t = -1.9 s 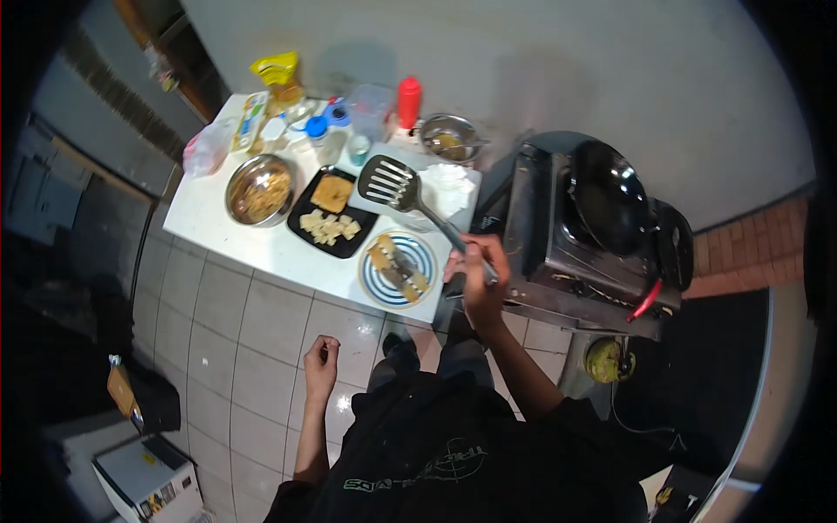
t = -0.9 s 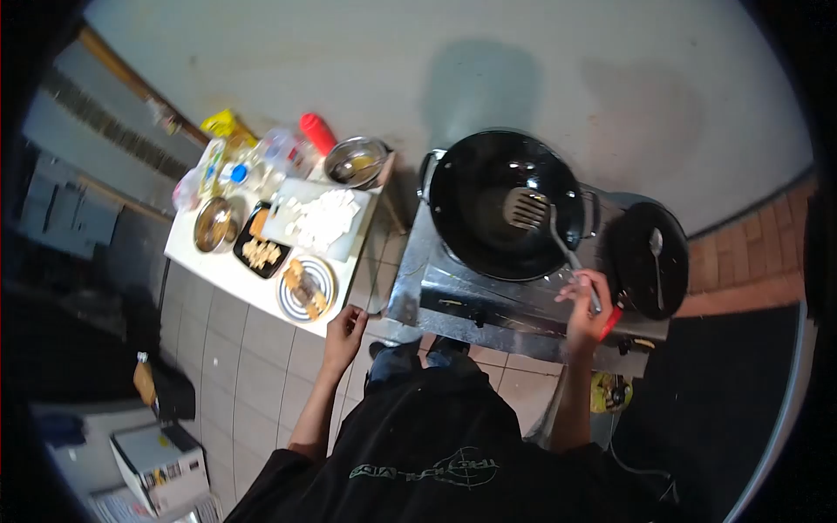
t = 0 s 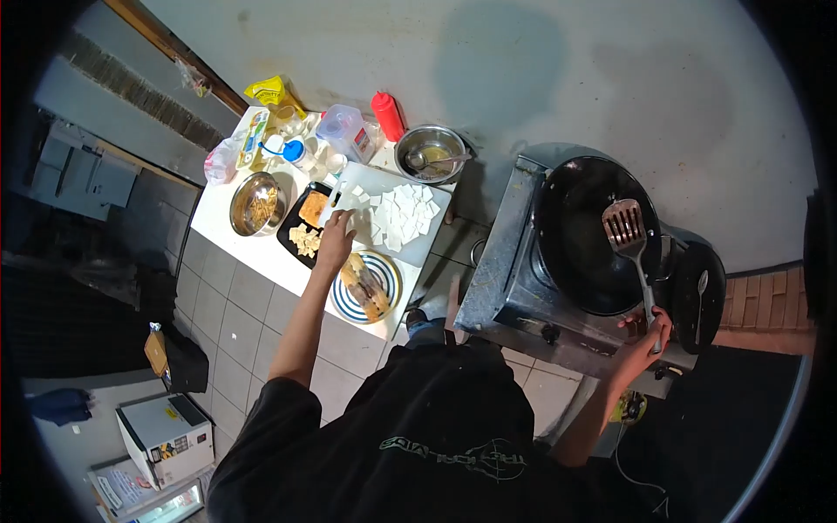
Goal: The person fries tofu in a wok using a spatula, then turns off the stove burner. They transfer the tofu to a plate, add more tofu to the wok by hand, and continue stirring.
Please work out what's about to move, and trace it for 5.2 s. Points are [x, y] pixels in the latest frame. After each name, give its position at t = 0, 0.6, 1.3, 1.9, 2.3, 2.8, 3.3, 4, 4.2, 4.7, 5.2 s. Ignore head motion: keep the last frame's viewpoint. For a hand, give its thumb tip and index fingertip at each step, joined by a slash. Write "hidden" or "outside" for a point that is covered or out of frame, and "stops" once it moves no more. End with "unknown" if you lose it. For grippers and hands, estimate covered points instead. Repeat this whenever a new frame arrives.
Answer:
slotted metal spatula: [638, 265] [634, 276] [635, 281] [635, 291] [633, 286] [630, 284] [637, 292] [667, 268] [673, 269] [680, 275] [668, 282]
first handful of white tofu slices: [356, 212] [354, 210] [364, 210] [354, 207] [356, 217] [357, 219] [366, 223] [570, 264] [575, 263] [586, 249] [586, 249]
left hand: [354, 230]/[353, 210] [354, 222]/[356, 211] [365, 221]/[360, 209] [351, 208]/[350, 199] [355, 233]/[358, 216] [355, 232]/[355, 219] [368, 222]/[370, 213] [586, 267]/[577, 261] [588, 259]/[585, 252] [579, 241]/[581, 239] [580, 219]/[588, 208]
right hand: [661, 316]/[652, 306] [656, 332]/[650, 319] [660, 334]/[654, 321] [659, 342]/[653, 330] [657, 336]/[651, 325] [650, 338]/[647, 325] [656, 348]/[652, 336] [695, 308]/[686, 300] [695, 304]/[688, 297] [697, 305]/[689, 300] [677, 306]/[676, 303]

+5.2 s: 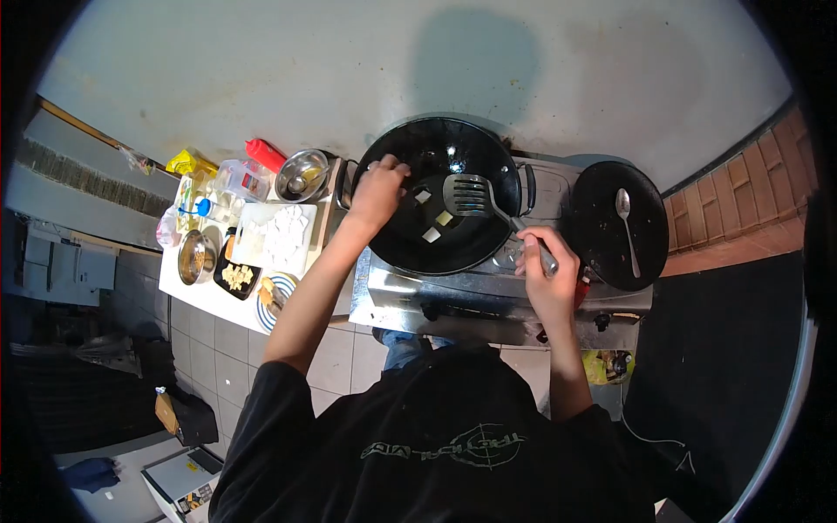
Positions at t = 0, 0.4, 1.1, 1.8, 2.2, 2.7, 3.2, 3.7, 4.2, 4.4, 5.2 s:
slotted metal spatula: [497, 213] [449, 255] [465, 186] [440, 209] [442, 203] [474, 200] [479, 186] [515, 183] [514, 174] [516, 175] [474, 165]
second handful of white tofu slices: [256, 227] [256, 227] [256, 227] [258, 227] [260, 226] [242, 228] [374, 211] [410, 193] [420, 196] stops
left hand: [400, 186]/[404, 173] [316, 262]/[314, 255] [253, 281]/[249, 279] [260, 233]/[256, 217] [259, 230]/[258, 220] [241, 223]/[238, 223] [364, 206]/[363, 199] [407, 191]/[404, 187] [425, 172]/[427, 160] [393, 168]/[390, 155] [322, 277]/[321, 271]
right hand: [526, 238]/[523, 235] [467, 305]/[459, 289] [521, 204]/[509, 203] [469, 257]/[469, 246] [466, 256]/[470, 243] [510, 253]/[504, 241] [526, 218]/[514, 219] [559, 216]/[548, 213] [556, 205]/[545, 203] [555, 206]/[545, 205] [490, 172]/[492, 170]

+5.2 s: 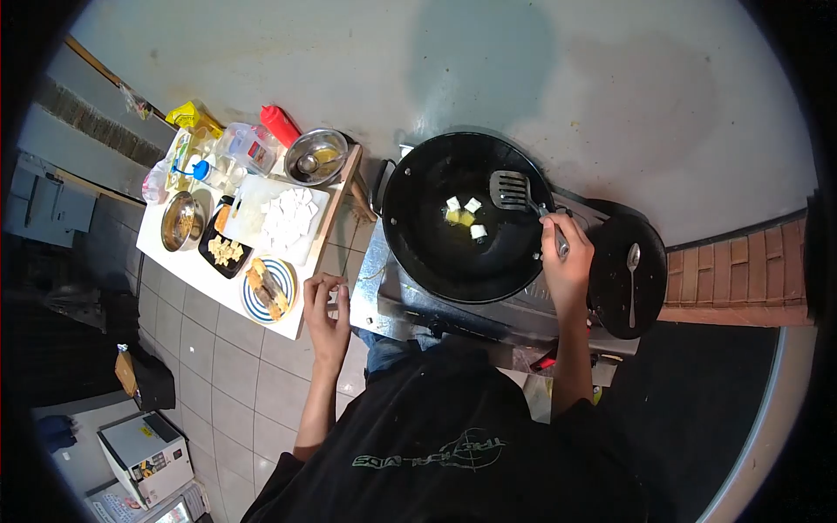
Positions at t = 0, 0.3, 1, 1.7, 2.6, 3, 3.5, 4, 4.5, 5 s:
slotted metal spatula: [534, 207] [533, 224] [508, 246] [515, 252] [497, 274] [504, 276] [501, 277] [500, 269] [517, 262] [530, 256]
third handful of white tofu slices: hidden hidden [270, 208] [270, 208] [286, 203] [287, 195] [289, 193] [285, 197] [255, 204] [400, 200]
left hand: [343, 286]/[342, 280] [347, 286]/[349, 284] [353, 287]/[353, 286] [278, 230]/[270, 216] [289, 209]/[288, 197] [289, 204]/[292, 183] [290, 203]/[291, 185] [285, 198]/[285, 190] [263, 199]/[262, 195] [400, 196]/[398, 186]
right hand: [548, 219]/[550, 217] [544, 202]/[553, 214] [509, 224]/[532, 242] [556, 232]/[541, 252] [546, 264]/[527, 282] [552, 271]/[532, 287] [551, 271]/[534, 286] [551, 265]/[532, 281] [565, 255]/[548, 272] [569, 250]/[555, 265]

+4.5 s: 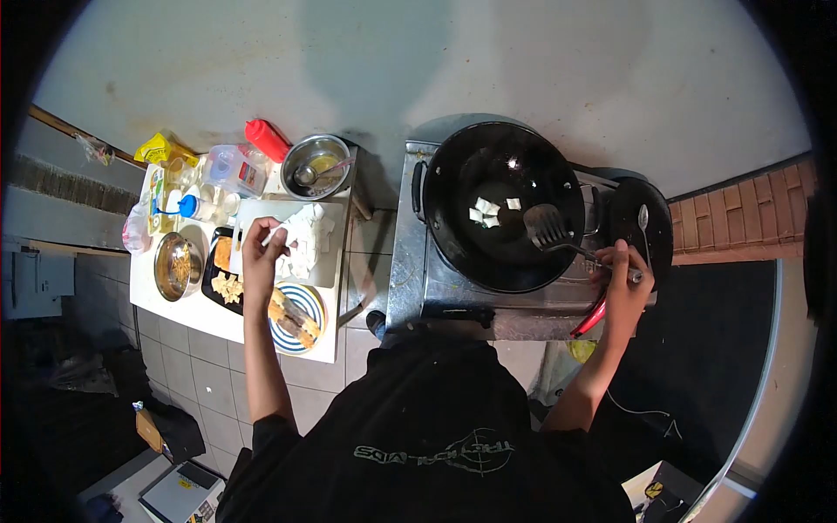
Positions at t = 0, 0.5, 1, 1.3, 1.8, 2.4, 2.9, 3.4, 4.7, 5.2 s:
slotted metal spatula: [578, 250] [588, 242] [607, 246] [610, 246] [608, 241] [601, 216] [608, 212] [607, 215] [585, 233] [576, 219]
third handful of white tofu slices: [273, 235] [467, 208] [502, 175] [502, 172] [501, 169] [518, 183] [506, 185] [497, 186] [541, 222] [541, 222]
left hand: [283, 228]/[279, 223] [457, 202]/[454, 192] [489, 163]/[494, 158] [490, 157]/[496, 153] [488, 165]/[488, 157] [504, 176]/[500, 173] [489, 180]/[490, 176] [477, 176]/[481, 175] [467, 311]/[465, 307] [440, 302]/[432, 304]
right hand: [622, 238]/[605, 255] [621, 232]/[609, 246] [625, 234]/[616, 252] [626, 235]/[619, 252] [623, 232]/[617, 249] [616, 222]/[610, 231] [618, 222]/[616, 227] [620, 224]/[616, 231] [589, 199]/[594, 199] [580, 185]/[587, 186]

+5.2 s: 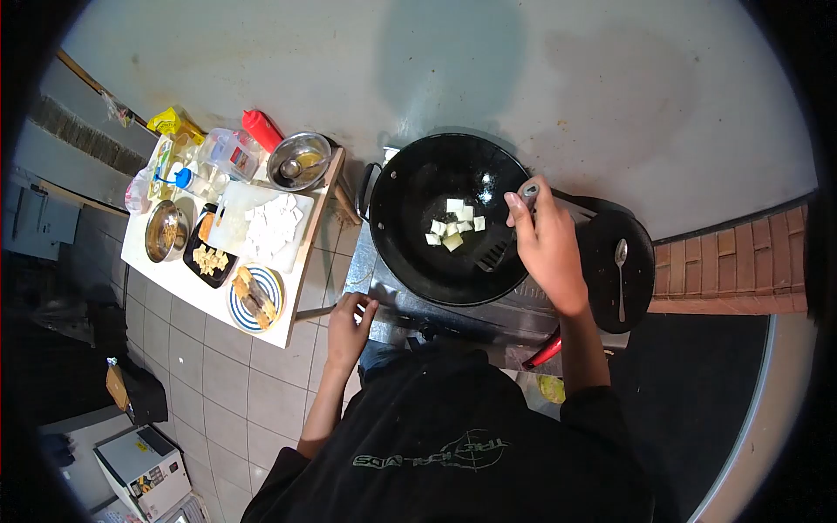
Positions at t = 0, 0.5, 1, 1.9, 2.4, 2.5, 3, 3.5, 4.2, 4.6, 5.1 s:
slotted metal spatula: [505, 229] [497, 204] [494, 199] [485, 195] [479, 203] [476, 203] [475, 201] [474, 207] [461, 224] [487, 214] [501, 224]
right hand: [510, 193]/[523, 196] [505, 187]/[516, 185] [499, 181]/[509, 180] [494, 177]/[504, 178] [484, 184]/[496, 184] [482, 183]/[493, 183] [483, 182]/[491, 181] [482, 196]/[492, 192] [466, 231]/[475, 221] [490, 226]/[500, 215] [504, 230]/[514, 221]

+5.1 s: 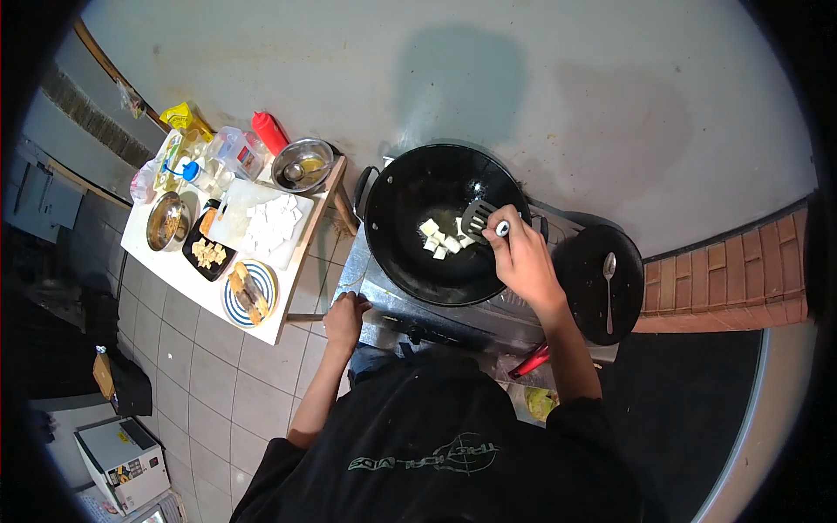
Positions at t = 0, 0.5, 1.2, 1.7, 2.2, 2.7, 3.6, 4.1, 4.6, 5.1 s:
slotted metal spatula: [487, 224] [486, 226] [487, 229] [491, 221] [488, 230] [481, 219] [475, 220] [479, 216] [462, 217] [466, 220]
right hand: [489, 229]/[498, 221] [487, 229]/[497, 221] [497, 216]/[503, 216] [505, 217]/[507, 215] [497, 228]/[503, 225] [487, 223]/[496, 216] [500, 206]/[502, 210] [519, 201]/[516, 205] [481, 215]/[486, 213] [476, 228]/[483, 221]

